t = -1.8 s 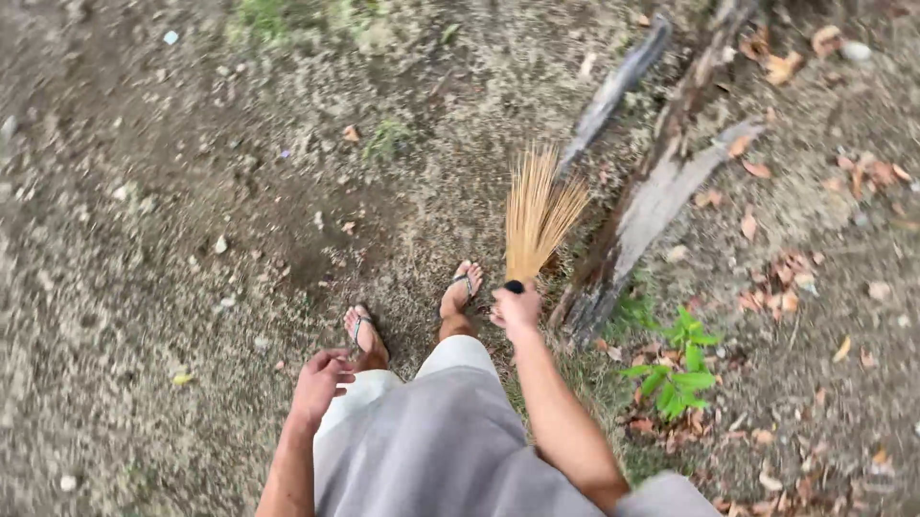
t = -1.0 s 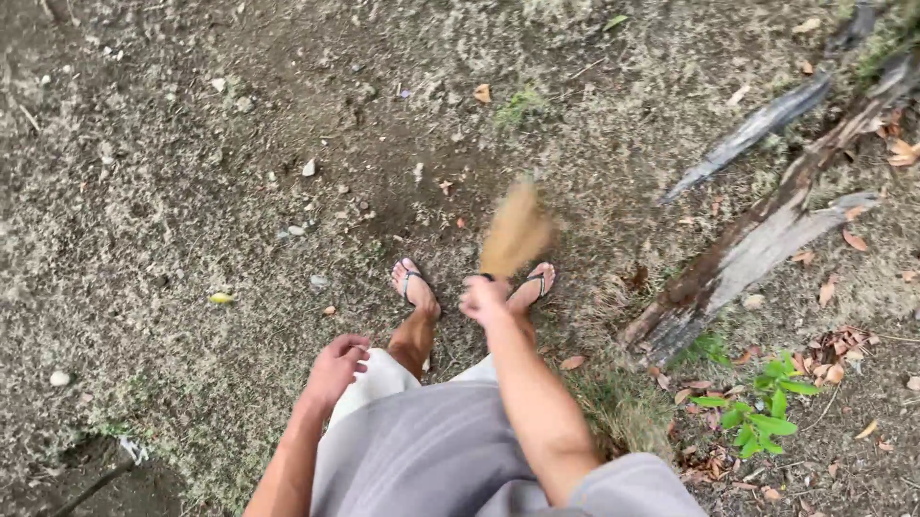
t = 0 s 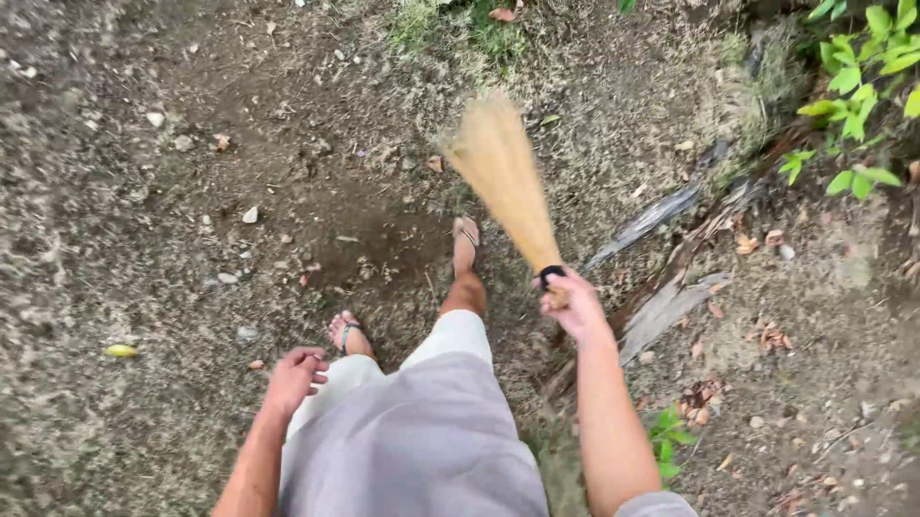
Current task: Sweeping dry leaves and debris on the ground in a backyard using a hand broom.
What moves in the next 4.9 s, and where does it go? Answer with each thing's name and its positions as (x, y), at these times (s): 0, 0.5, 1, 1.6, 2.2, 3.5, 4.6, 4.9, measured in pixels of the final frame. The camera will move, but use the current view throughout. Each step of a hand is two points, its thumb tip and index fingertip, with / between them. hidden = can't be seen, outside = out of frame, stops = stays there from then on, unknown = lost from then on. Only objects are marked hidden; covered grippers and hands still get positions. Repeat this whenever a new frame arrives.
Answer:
straw hand broom: (515, 201) (563, 144) (555, 140) (514, 92) (425, 144) (286, 237) (101, 174) (65, 255)
left hand: (315, 357)/(324, 352) (446, 286)/(450, 280) (470, 277)/(472, 274) (470, 307)/(473, 298) (459, 311)/(459, 301) (364, 344)/(364, 331) (339, 299)/(335, 290) (349, 266)/(342, 260)
right hand: (552, 278)/(548, 264) (591, 178)/(589, 175) (602, 182)/(599, 169) (559, 141)/(554, 126) (502, 191)/(495, 180) (313, 239)/(317, 244) (151, 176)/(159, 175) (173, 217)/(185, 214)

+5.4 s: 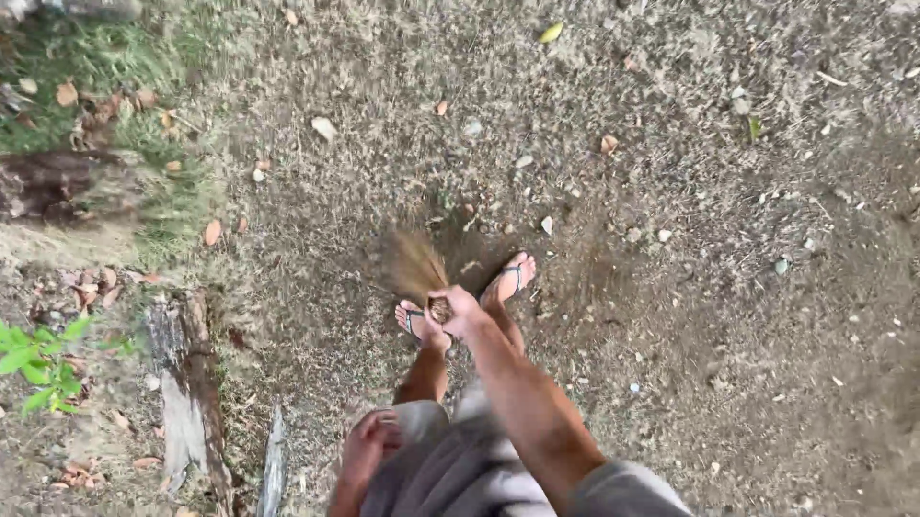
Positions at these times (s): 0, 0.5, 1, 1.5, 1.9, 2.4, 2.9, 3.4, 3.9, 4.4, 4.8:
straw hand broom: (421, 273) (443, 244) (471, 202) (196, 307) (160, 263) (184, 247) (219, 180) (190, 177) (166, 184) (192, 173) (251, 172)
left hand: (385, 425)/(395, 416) (352, 426)/(365, 414) (363, 380)/(369, 380) (269, 321)/(270, 319) (194, 315)/(179, 304) (195, 296)/(204, 295) (204, 264)/(207, 241) (200, 264)/(196, 239) (201, 257)/(192, 240) (231, 240)/(220, 224) (267, 240)/(257, 224)
right hand: (413, 315)/(412, 313) (410, 313)/(411, 306) (440, 292)/(479, 258) (328, 346)/(347, 323) (298, 309)/(313, 300) (265, 296)/(276, 293) (293, 324)/(303, 321) (293, 318)/(303, 313) (287, 322)/(293, 317) (275, 299)/(282, 294) (322, 249)/(324, 247)

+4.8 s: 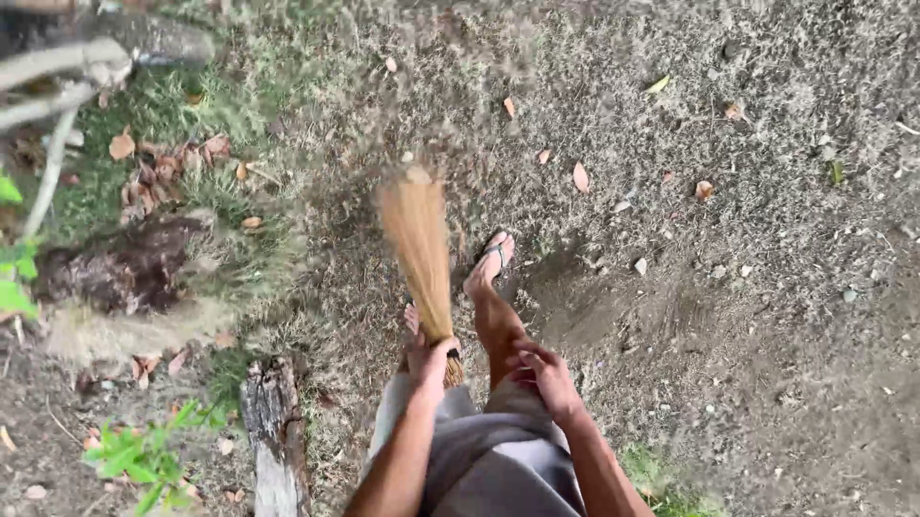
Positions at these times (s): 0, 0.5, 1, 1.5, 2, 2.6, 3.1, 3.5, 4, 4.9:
straw hand broom: (423, 266) (500, 192) (527, 141) (392, 121) (353, 83) outside outside outside (593, 19) (651, 127)
left hand: (456, 341)/(432, 319) (520, 276)/(509, 263) (572, 199)/(556, 191) (423, 181)/(417, 185) (367, 168)/(365, 171) (409, 85)/(404, 86) (463, 24)/(454, 11) (501, 62)/(485, 54) (653, 66)/(647, 77) (571, 274)/(573, 276)
right hand: (526, 352)/(516, 345) (573, 325)/(558, 320) (590, 323)/(575, 316) (557, 302)/(543, 296) (514, 193)/(502, 188) (555, 223)/(543, 219) (557, 195)/(542, 190) (555, 216)/(543, 212) (583, 222)/(570, 216) (627, 183)/(619, 182)

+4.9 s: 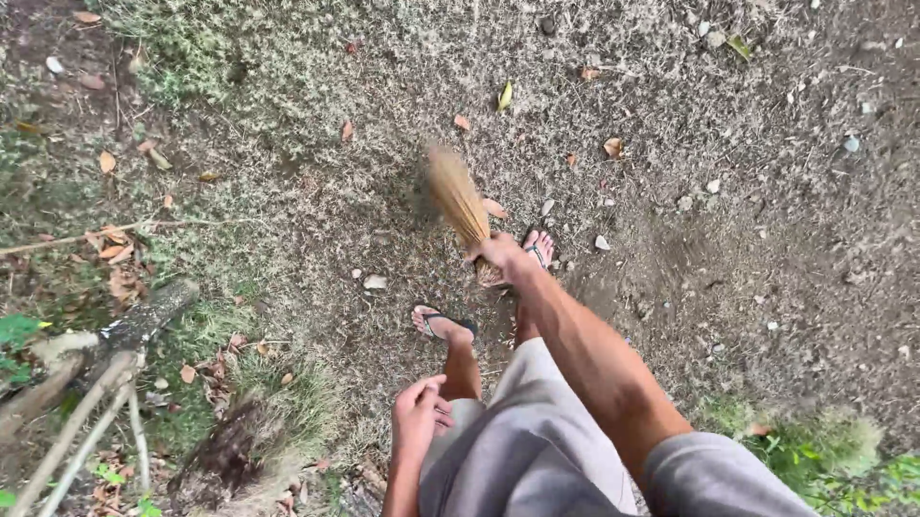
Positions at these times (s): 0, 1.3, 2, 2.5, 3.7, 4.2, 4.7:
straw hand broom: (461, 205) (549, 162) (259, 150) (245, 24) (528, 40) outside outside
left hand: (431, 384)/(443, 377) (447, 352)/(457, 345) (274, 291)/(290, 287) (228, 289)/(247, 283) (374, 173)/(388, 177) (377, 166)/(391, 170) (387, 146)/(399, 154)
right hand: (464, 263)/(467, 257) (573, 200)/(571, 185) (294, 207)/(309, 172) (284, 59)/(283, 68) (557, 76)/(553, 78) (481, 30)/(494, 45) outside

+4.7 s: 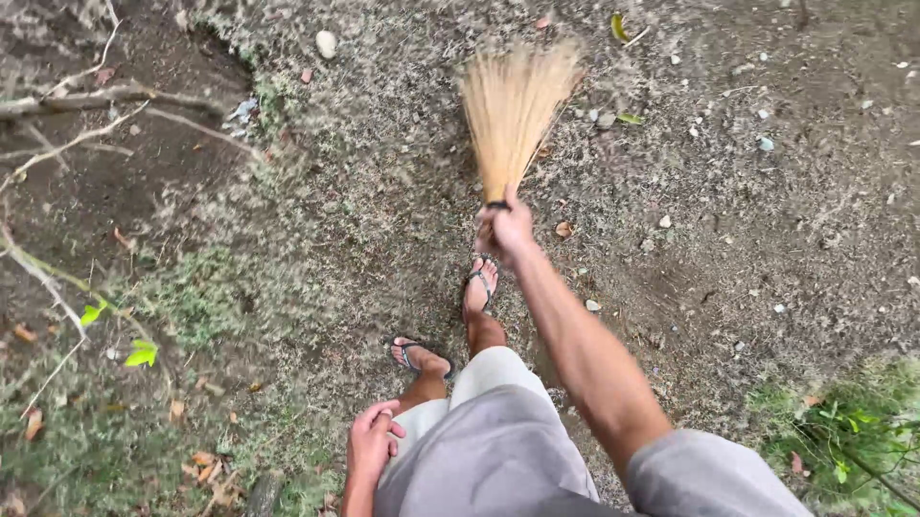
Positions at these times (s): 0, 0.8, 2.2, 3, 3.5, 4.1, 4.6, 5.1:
straw hand broom: (507, 134) (617, 363) (553, 303) (591, 84) (637, 11) (712, 97) (780, 32) (812, 2)
left hand: (388, 411)/(398, 404) (445, 329)/(453, 331) (411, 189)/(413, 200) (416, 175)/(423, 185) (433, 138)/(439, 148) (540, 64)/(544, 79) (560, 49)/(564, 63) (631, 6)/(633, 23)
right hand: (503, 197)/(487, 206) (558, 377)/(567, 374) (517, 295)/(510, 302) (532, 150)/(530, 146) (580, 106)/(570, 102) (647, 161)/(647, 166) (702, 92)/(699, 96) (738, 98)/(744, 97)

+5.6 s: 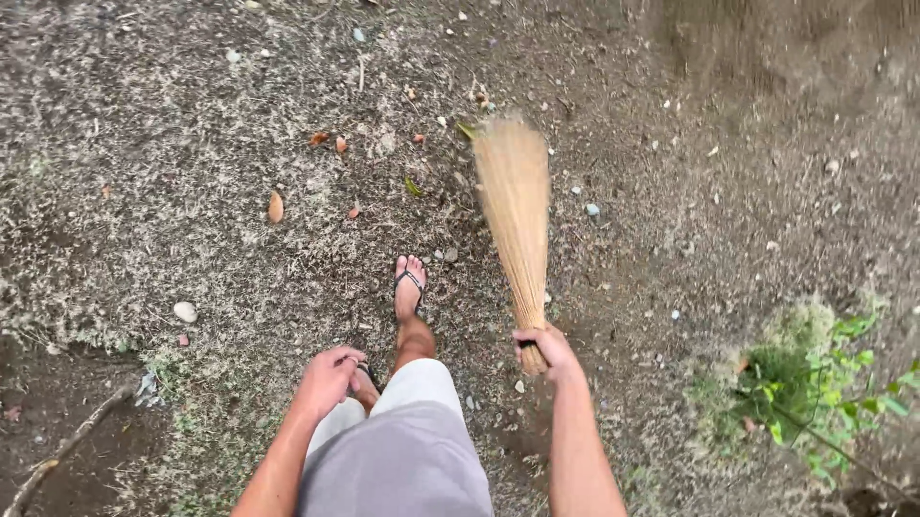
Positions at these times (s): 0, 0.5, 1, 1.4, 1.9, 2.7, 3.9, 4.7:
straw hand broom: (520, 233) (466, 171) (298, 317) (310, 332) (353, 298) (233, 248) (183, 276) (195, 227)
left hand: (353, 362)/(366, 360) (346, 386)/(359, 385) (344, 417)/(355, 410) (333, 463)/(346, 450) (333, 446)/(346, 435) (201, 434)/(218, 420) (142, 376)/(161, 362) (174, 396)/(192, 384)
right hand: (512, 331)/(516, 318) (444, 267)/(456, 253) (357, 372)/(354, 338) (336, 383)/(338, 386) (395, 308)/(394, 312) (227, 331)/(232, 328) (229, 300)/(231, 269) (231, 293)/(238, 263)

